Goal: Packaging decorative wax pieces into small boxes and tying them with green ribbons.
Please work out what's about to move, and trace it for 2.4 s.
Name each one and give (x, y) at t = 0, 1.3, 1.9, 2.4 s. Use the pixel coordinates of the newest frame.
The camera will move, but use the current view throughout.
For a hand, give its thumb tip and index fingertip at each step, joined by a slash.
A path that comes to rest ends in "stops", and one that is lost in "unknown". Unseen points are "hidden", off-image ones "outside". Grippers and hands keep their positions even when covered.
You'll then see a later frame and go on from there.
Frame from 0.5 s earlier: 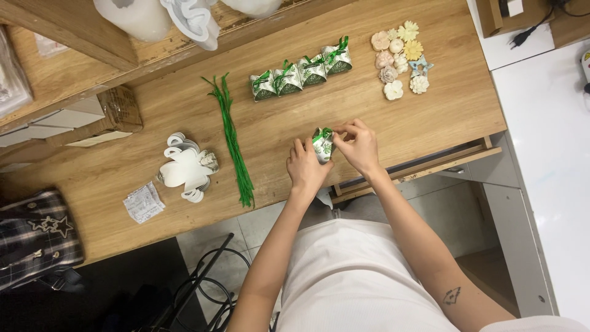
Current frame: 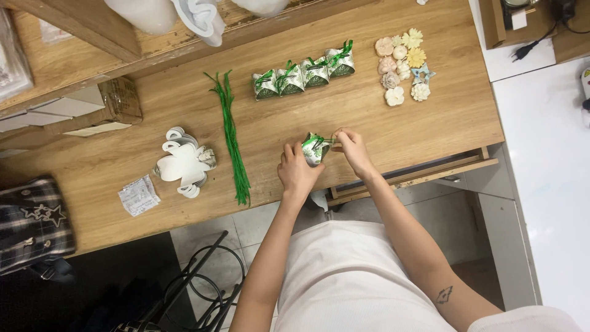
small green and white gift box: (314, 150) (302, 169) (286, 176) (286, 176)
green ribbon: (318, 141) (345, 138) (338, 163) hidden
left hand: (322, 165)/(301, 144) (310, 182)/(289, 169) (336, 168)/(317, 140) (240, 215)/(218, 194)
right hand: (338, 134)/(334, 138) (362, 112)/(371, 124) (325, 151)/(340, 155) (226, 200)/(247, 199)

